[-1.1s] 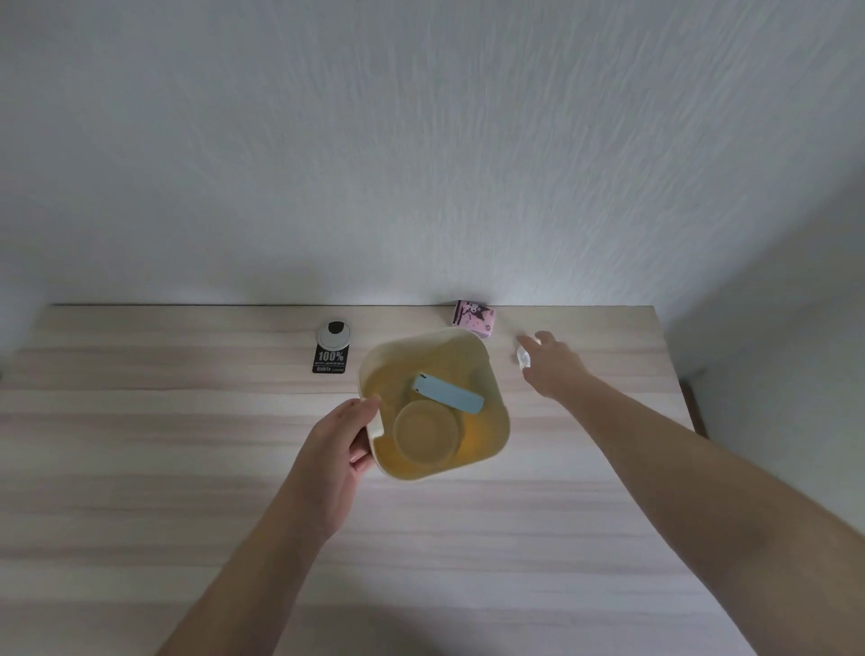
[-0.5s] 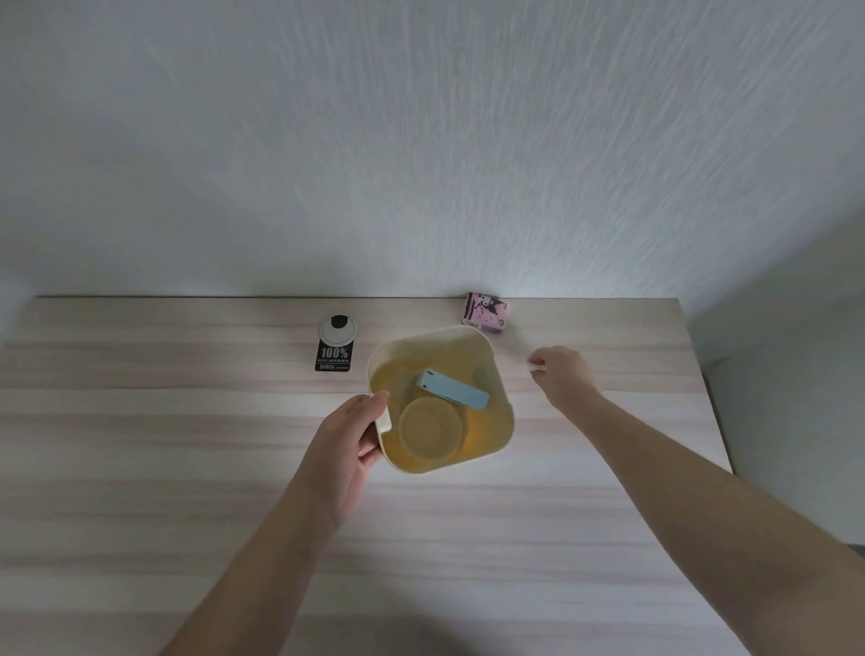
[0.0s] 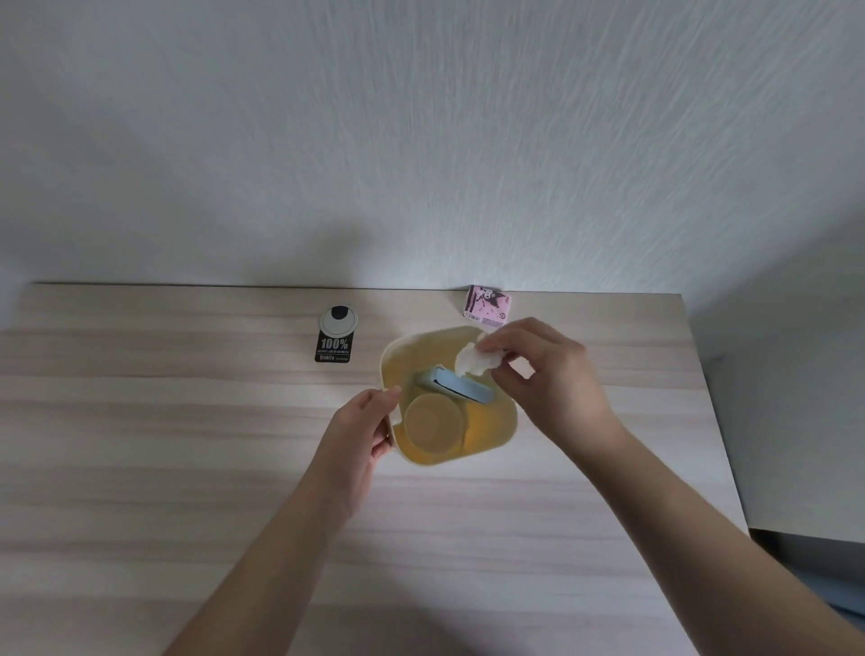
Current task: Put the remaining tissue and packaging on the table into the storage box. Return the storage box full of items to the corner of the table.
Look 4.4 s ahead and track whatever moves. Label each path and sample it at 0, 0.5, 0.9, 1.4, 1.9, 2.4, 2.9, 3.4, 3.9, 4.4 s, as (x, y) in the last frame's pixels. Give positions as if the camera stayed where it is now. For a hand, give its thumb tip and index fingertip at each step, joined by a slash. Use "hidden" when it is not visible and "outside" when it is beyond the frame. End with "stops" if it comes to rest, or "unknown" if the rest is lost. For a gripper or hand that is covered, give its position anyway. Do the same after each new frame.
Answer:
cream plastic storage box: (447, 396) (443, 392) (404, 397) (370, 401) (419, 437) (491, 513) (508, 568) outside outside outside
crumpled white tissue: (476, 358) (455, 347) (415, 350) (379, 355) (429, 388) hidden hidden hidden hidden hidden
pink and black packet: (488, 304) (488, 304) (483, 304) (484, 333) (551, 402) (538, 486) (527, 532) (571, 653) outside outside
left hand: (400, 393)/(396, 411) (390, 393)/(374, 424) (350, 407)/(344, 430) (317, 414)/(308, 437) (364, 444)/(356, 467) (435, 512)/(430, 537) (447, 579)/(454, 557) outside outside unknown
right hand: (495, 358)/(484, 348) (514, 298)/(492, 286) (493, 336)/(492, 300) (480, 345)/(500, 322) (548, 404)/(543, 406) (525, 497)/(540, 474) (631, 490)/(595, 468) (616, 547)/(548, 587) outside outside

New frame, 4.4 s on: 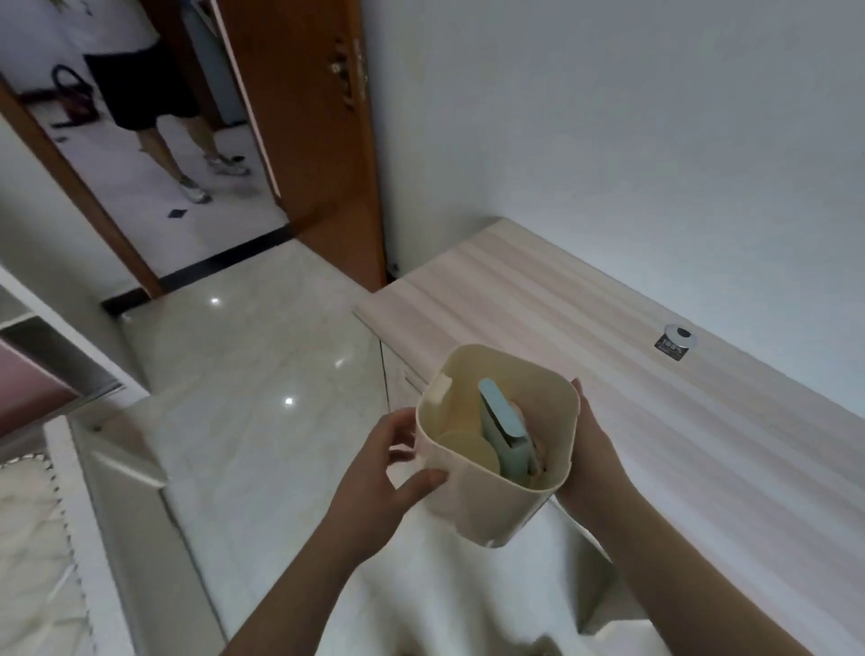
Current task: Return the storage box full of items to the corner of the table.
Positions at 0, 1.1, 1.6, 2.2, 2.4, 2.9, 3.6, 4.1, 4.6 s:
cream plastic storage box: (496, 440) (339, 272) (298, 246) (238, 198) (286, 193) (359, 181) (378, 160) (403, 155) (465, 169)
pink and black packet: (531, 449) (363, 283) (320, 259) (253, 214) (297, 208) (368, 197) (377, 170) (399, 163) (463, 178)
left hand: (447, 467)/(428, 416) (280, 279)/(279, 261) (249, 250)/(250, 239) (200, 188)/(223, 189) (252, 186)/(273, 183) (333, 173)/(347, 175) (359, 152)/(371, 153) (389, 145)/(402, 151) (455, 158)/(462, 168)
right hand: (570, 376)/(518, 395) (392, 260)/(363, 257) (340, 237)/(323, 229) (275, 196)/(271, 193) (316, 191)/(310, 185) (385, 182)/(379, 174) (393, 164)/(394, 157) (414, 156)/(415, 155) (479, 175)/(482, 171)

